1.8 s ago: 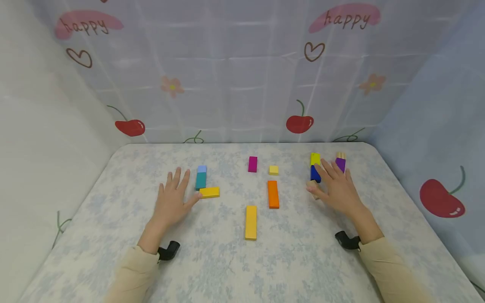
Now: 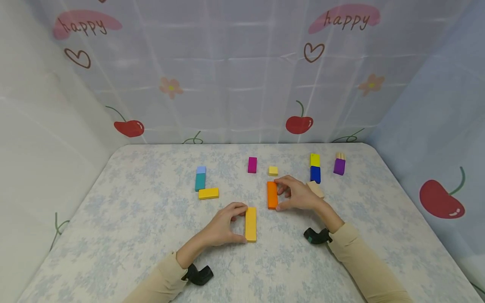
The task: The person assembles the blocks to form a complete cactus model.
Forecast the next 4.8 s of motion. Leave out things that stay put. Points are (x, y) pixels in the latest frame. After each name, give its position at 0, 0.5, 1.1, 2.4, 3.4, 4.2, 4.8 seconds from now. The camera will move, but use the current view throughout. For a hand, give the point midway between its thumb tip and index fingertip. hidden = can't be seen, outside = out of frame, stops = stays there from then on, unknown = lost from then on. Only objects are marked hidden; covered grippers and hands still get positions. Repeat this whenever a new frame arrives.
long golden-yellow block: (251, 225) (254, 230) (261, 240) stops
long orange block: (272, 195) (270, 195) (264, 200) (260, 208) stops
left hand: (251, 223) (254, 229) (262, 239) (263, 242) (263, 242) (263, 222) (263, 224)
right hand: (276, 194) (275, 194) (268, 200) (263, 206) (264, 205) (271, 191) (277, 168)

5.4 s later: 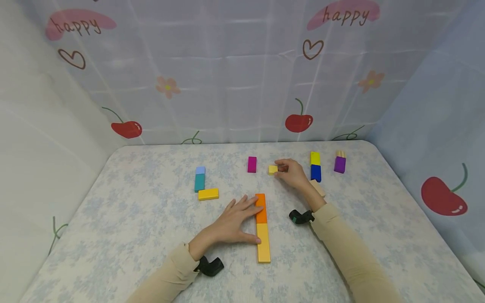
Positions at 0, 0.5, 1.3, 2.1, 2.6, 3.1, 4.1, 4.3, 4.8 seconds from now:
small pale-yellow cube: (273, 170) (272, 169) (267, 175) (259, 186) stops
right hand: (277, 168) (277, 169) (271, 175) (264, 185) (263, 189) (263, 189) (271, 185) (280, 184) (310, 185)

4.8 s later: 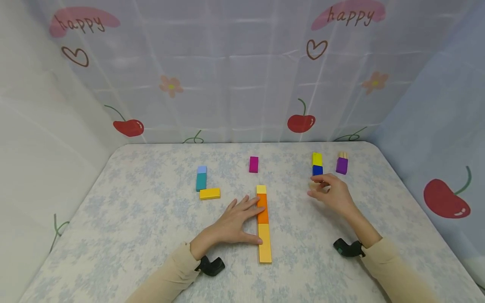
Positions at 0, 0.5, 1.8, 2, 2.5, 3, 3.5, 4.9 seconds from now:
natural wood block: (317, 189) (317, 189) (318, 189) (318, 189) (309, 187) (293, 190) (283, 197) (278, 203)
right hand: (312, 186) (321, 190) (322, 192) (323, 192) (315, 189) (299, 191) (288, 198) (282, 204)

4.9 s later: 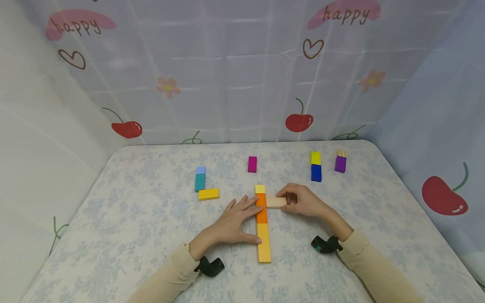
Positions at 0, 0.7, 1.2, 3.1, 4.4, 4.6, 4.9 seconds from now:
dark blue block: (316, 173) (316, 173) (316, 173) (313, 173) (284, 182) (283, 185) (282, 187)
right hand: (280, 203) (286, 197) (312, 175) (318, 173) (289, 182) (288, 185) (288, 187)

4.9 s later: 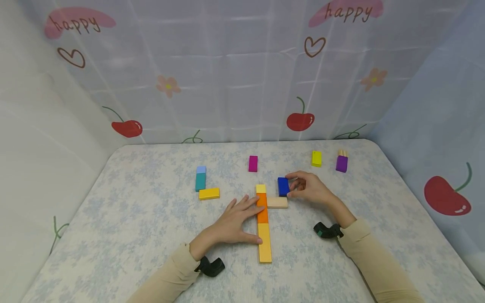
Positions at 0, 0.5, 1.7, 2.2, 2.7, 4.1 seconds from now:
right hand: (289, 186) (289, 188) (288, 188) (290, 187) (304, 171) (318, 157)

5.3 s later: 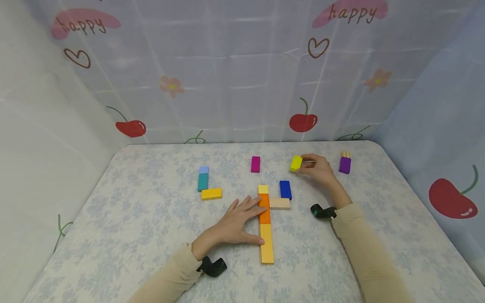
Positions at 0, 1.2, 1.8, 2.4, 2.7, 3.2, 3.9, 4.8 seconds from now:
short lemon-yellow block: (296, 164) (284, 171) stops
right hand: (301, 163) (289, 171) (288, 172) (288, 173) (288, 173) (288, 172) (288, 175) (284, 193)

